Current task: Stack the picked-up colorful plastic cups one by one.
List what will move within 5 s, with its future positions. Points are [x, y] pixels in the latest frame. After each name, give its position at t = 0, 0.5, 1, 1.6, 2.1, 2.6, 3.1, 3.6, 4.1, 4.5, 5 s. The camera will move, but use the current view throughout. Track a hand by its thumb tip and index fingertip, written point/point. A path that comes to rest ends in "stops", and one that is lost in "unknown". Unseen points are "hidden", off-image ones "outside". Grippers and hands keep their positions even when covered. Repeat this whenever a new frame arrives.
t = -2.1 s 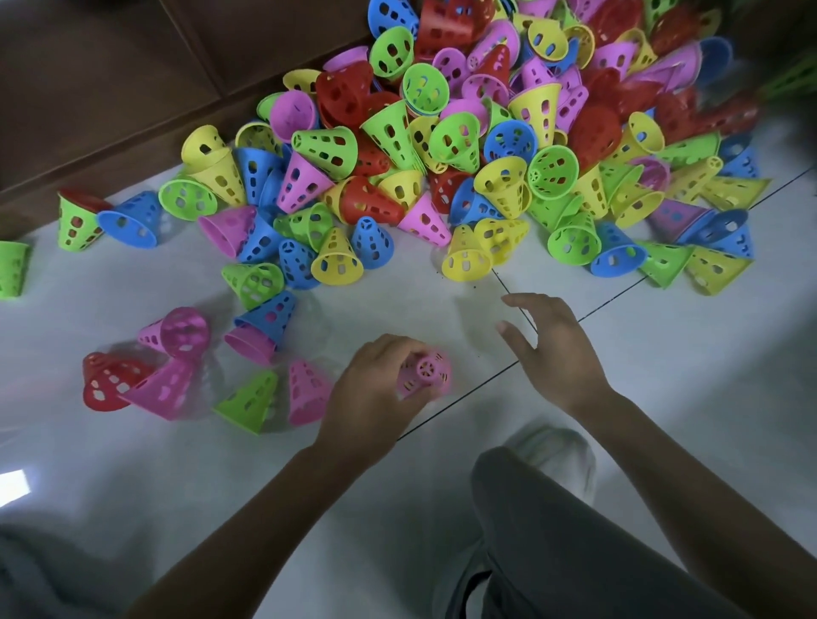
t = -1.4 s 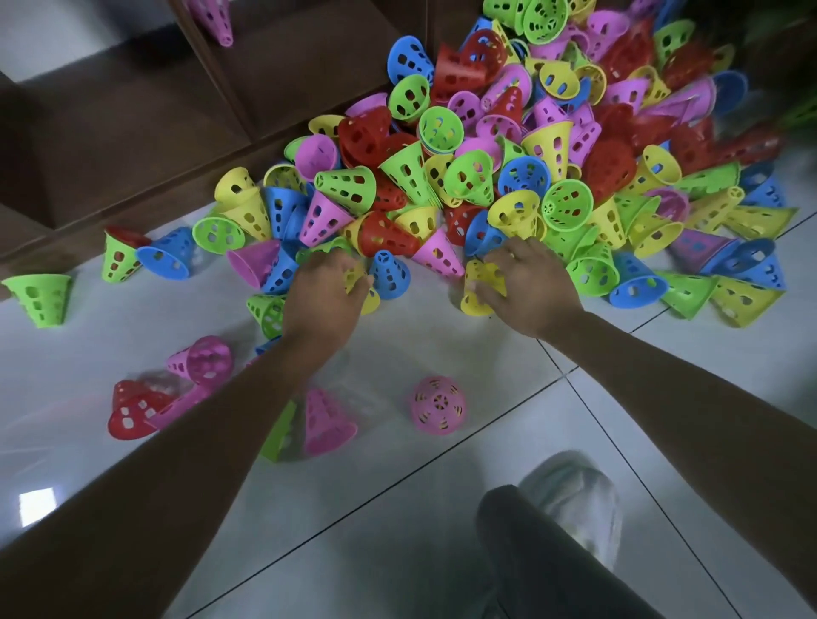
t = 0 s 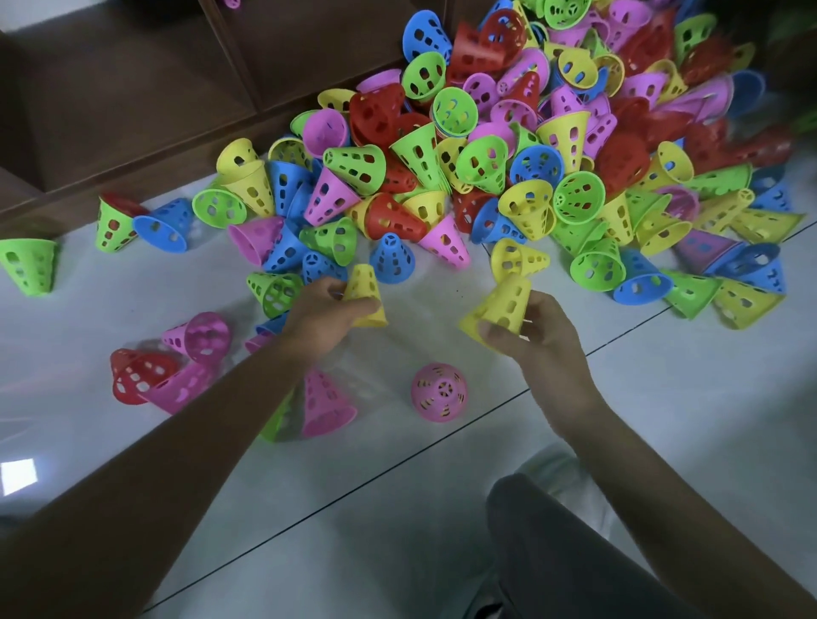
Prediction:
yellow plastic cup: [499, 311] [437, 397] hidden hidden hidden hidden hidden hidden hidden hidden hidden
yellow plastic cup: [365, 296] [382, 339] [441, 392] [439, 393] [439, 393] [439, 393] [439, 393] hidden hidden hidden hidden
yellow plastic cup: [517, 260] [517, 260] [517, 260] [517, 260] [510, 269] [516, 281] [473, 352] [430, 397] hidden hidden hidden
nested blue and pink cups: [268, 332] [268, 332] [268, 332] [268, 332] [297, 322] [308, 303] [350, 344] [365, 333] [450, 375] [437, 400] [437, 398]
left hand: [377, 300]/[356, 298] [397, 361]/[369, 322] [454, 418]/[439, 369] [370, 377]/[374, 340] [298, 342]/[277, 307] [325, 325]/[298, 287] [366, 327]/[349, 325] [375, 329]/[377, 327] [473, 401]/[446, 350] [442, 421]/[438, 365] [392, 334]/[388, 313]
right hand: [477, 328]/[500, 301] [430, 426]/[435, 374] [476, 423]/[479, 361] [524, 320]/[534, 265] [520, 293]/[527, 247] [519, 303]/[531, 272] [493, 368]/[488, 317] [444, 416]/[427, 357] [516, 374]/[514, 336] [509, 366]/[506, 334] [504, 307]/[506, 270]

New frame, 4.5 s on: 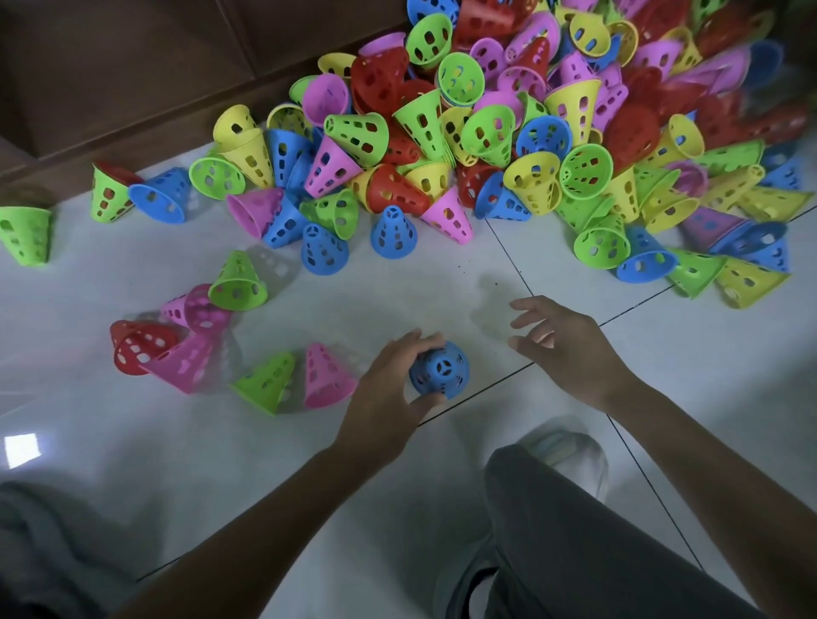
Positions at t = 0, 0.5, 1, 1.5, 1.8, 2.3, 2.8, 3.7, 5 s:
blue plastic cup: [393, 232] [393, 232] [402, 231] [405, 244] [419, 264] [451, 332] [441, 367] hidden hidden
yellow plastic cup: [532, 181] [532, 181] [532, 191] [522, 208] [519, 217] [535, 225] [527, 230] [442, 359] hidden
blue plastic cup: [324, 249] [324, 249] [324, 249] [324, 249] [324, 249] [324, 249] [324, 249] [322, 253] [421, 277]
left hand: [443, 393]/[440, 339] [394, 306]/[390, 286] [400, 236]/[386, 205] [398, 241]/[386, 227] [407, 253]/[391, 239] [454, 327]/[451, 299] [422, 349]/[419, 317] [321, 259]/[308, 230] [430, 287]/[428, 255]
right hand: [510, 341]/[508, 309] [507, 282]/[510, 244] [519, 207]/[560, 160] [515, 235]/[525, 185] [510, 230]/[507, 199] [548, 192]/[564, 201] [542, 207]/[523, 211] [437, 400]/[429, 311] [468, 323]/[483, 264]

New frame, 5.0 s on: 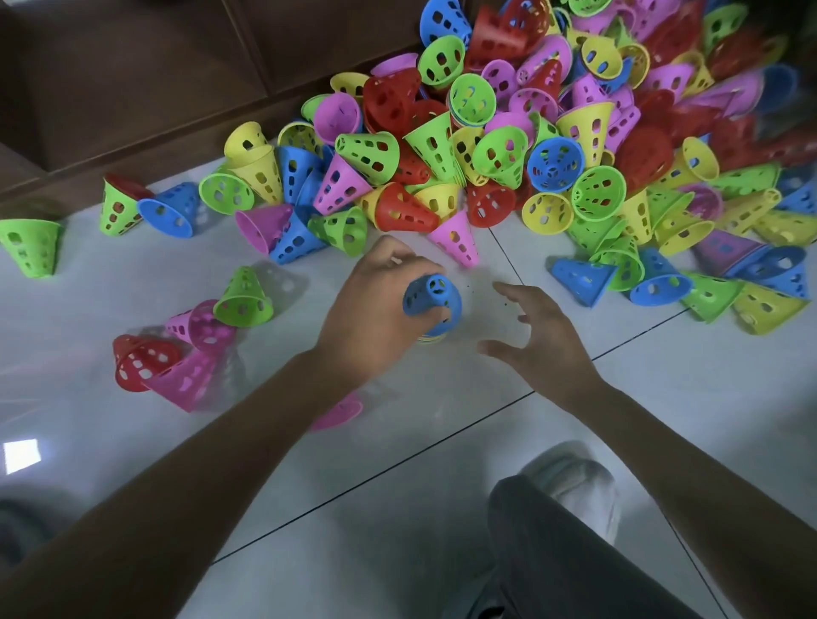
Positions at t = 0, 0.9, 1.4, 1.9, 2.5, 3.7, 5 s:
blue plastic cup: [431, 303] [413, 311] [413, 311] [413, 311] hidden hidden hidden
pink plastic cup: [340, 412] [340, 412] [326, 377] [374, 288] [444, 307] hidden hidden
green plastic cup: [272, 413] [272, 413] [267, 400] [283, 324] [391, 287] [417, 306] [417, 306]
green plastic cup: [244, 299] [244, 299] [244, 299] [244, 299] [244, 299] [244, 299] [308, 304]
red plastic cup: [144, 361] [144, 361] [144, 361] [144, 361] [144, 361] hidden [203, 330]
pink plastic cup: [200, 325] [200, 325] [200, 325] [200, 325] [200, 325] [200, 325] [275, 327]
left hand: [439, 311]/[438, 277] [278, 387]/[257, 362] [283, 406]/[266, 391] [304, 328]/[288, 308] [408, 301]/[389, 250] [216, 369]/[170, 292] [286, 342]/[276, 300]
right hand: [477, 346]/[493, 286] [316, 382]/[342, 362] [312, 395]/[335, 375] [365, 330]/[376, 251] [411, 327]/[427, 280] [315, 348]/[308, 321] [287, 319]/[283, 290]

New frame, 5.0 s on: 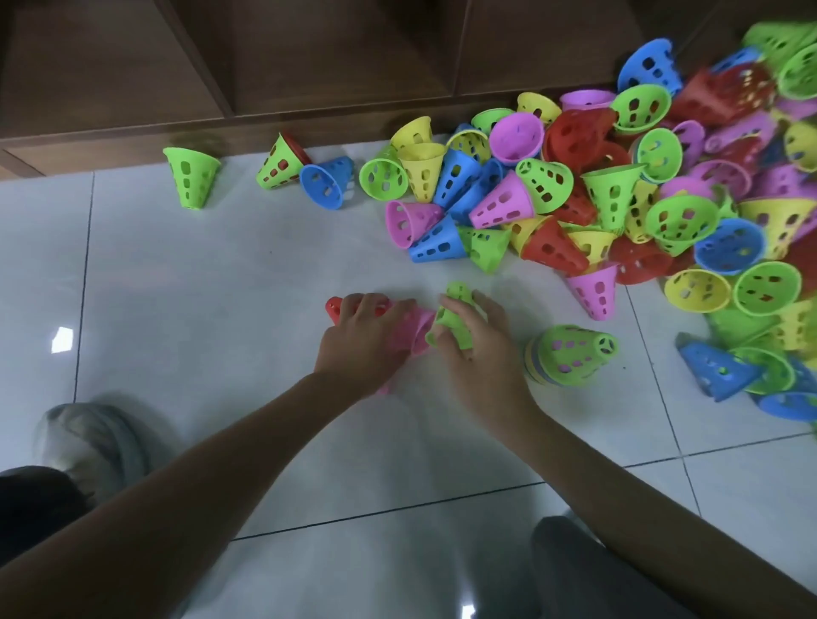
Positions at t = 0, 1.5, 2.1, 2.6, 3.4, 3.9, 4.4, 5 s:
green plastic cup: [456, 316] [618, 403] [618, 403] hidden hidden hidden hidden hidden
red plastic cup: [340, 308] [539, 361] [710, 399] [587, 367] [623, 370] stops
pink plastic cup: [414, 328] [519, 400] [519, 400] [519, 400] [508, 318] [561, 278] [665, 322] [624, 359]
pink plastic cup: [317, 352] [317, 352] [317, 352] [421, 360] [447, 351] [470, 344] [540, 396] [502, 359]
left hand: [412, 342]/[411, 298] [549, 293]/[525, 297] [608, 370]/[560, 336] [437, 356]/[422, 310] [476, 329]/[467, 280] [506, 290]/[500, 245] [588, 327]/[598, 319] [498, 330]/[516, 326]
right hand: [439, 327]/[438, 296] [566, 385]/[666, 320] [643, 390]/[691, 334] [572, 367]/[588, 321] [623, 373]/[649, 332] [614, 355]/[628, 316] [649, 342]/[594, 327] [624, 371]/[635, 324]

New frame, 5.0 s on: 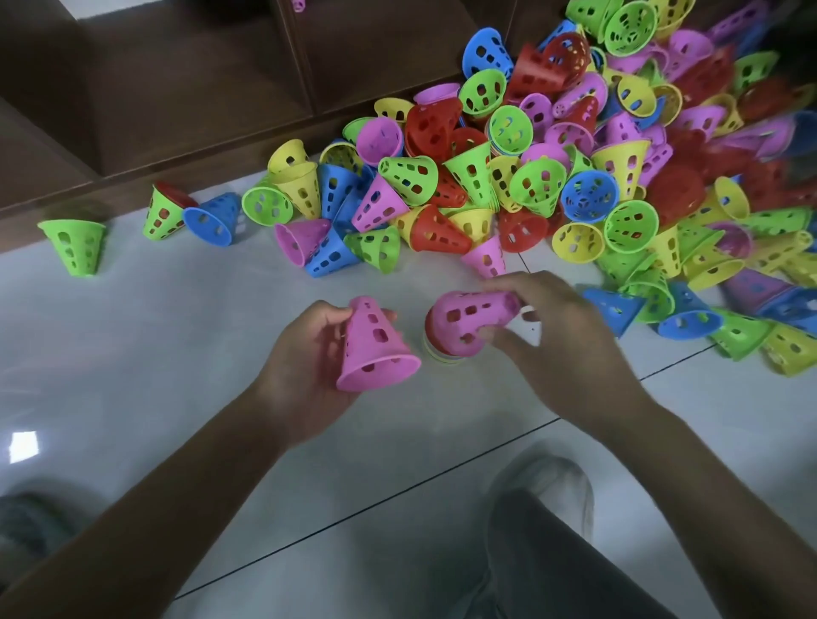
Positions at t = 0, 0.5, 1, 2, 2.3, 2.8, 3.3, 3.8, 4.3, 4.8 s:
pink plastic cup: [470, 319] [453, 339] hidden hidden hidden hidden hidden hidden hidden hidden
pink plastic cup: [374, 347] [436, 288] [454, 323] [450, 330] stops
green plastic cup: [74, 245] [74, 245] [74, 245] [74, 245] [84, 229] [119, 212] [100, 191] [159, 139] [325, 221] [370, 263]
nested green and red cups: [167, 212] [167, 212] [167, 212] [167, 212] [167, 212] [176, 209] [149, 182] [225, 123] [378, 196] [410, 249]
blue plastic cup: [213, 218] [213, 218] [213, 218] [213, 218] [205, 220] [201, 226] [178, 223] [268, 166] [445, 217] [506, 257]
left hand: [360, 320]/[389, 313] [423, 273]/[425, 247] [464, 330]/[464, 295] [126, 251]/[69, 221] [136, 241]/[95, 216] [187, 233]/[154, 209] [163, 207]/[136, 185] [226, 166]/[213, 139] [396, 241]/[373, 192] [434, 286]/[409, 254]
right hand: [488, 331]/[485, 285] [472, 340]/[475, 301] [518, 308]/[512, 292] [188, 210]/[188, 186] [183, 212]/[204, 186] [171, 233]/[197, 201] [142, 182]/[158, 184] [210, 127]/[251, 47] [429, 236]/[453, 161] [475, 298]/[512, 237]

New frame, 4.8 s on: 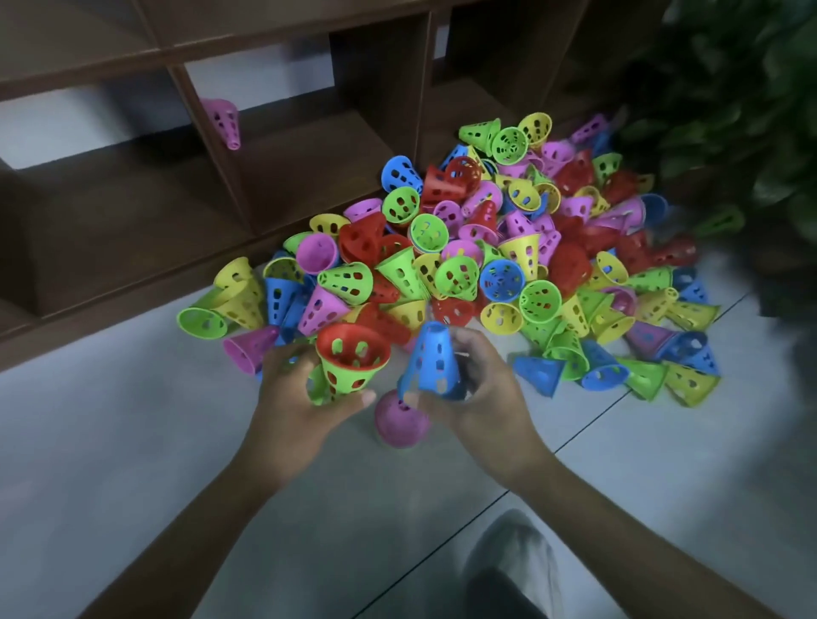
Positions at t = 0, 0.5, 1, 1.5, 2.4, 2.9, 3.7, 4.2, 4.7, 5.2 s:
green plastic cup: [315, 380] [310, 398] [349, 385] [372, 398] [398, 420] hidden hidden hidden hidden hidden
nested green and red cups: [351, 356] [343, 370] [392, 372] [491, 365] [443, 395] [386, 420] [403, 415] stops
blue plastic cup: [431, 361] [403, 414] [409, 421] [409, 421] hidden hidden hidden hidden hidden hidden
red plastic cup: [383, 324] [383, 324] [383, 324] [383, 324] [383, 324] [383, 324] [383, 324] [398, 331] [403, 329] [412, 353]
pink plastic cup: [426, 347] [426, 347] [426, 347] [426, 347] [426, 347] [426, 347] [426, 347] [433, 344] [455, 331] [483, 351]
left hand: [375, 394]/[351, 362] [367, 407]/[339, 384] [410, 416]/[393, 364] [392, 426]/[366, 356] [352, 441]/[344, 384] [341, 419]/[337, 388] [370, 350]/[373, 319] [382, 350]/[391, 311] [390, 351]/[418, 311] [417, 374]/[414, 314]
right hand: [411, 400]/[434, 343] [388, 443]/[403, 393] [372, 419]/[392, 358] [486, 381]/[486, 346] [420, 428]/[435, 369] [419, 453]/[396, 399] [417, 373]/[441, 335] [423, 358]/[441, 346] [441, 349]/[453, 319] [463, 372]/[475, 338]

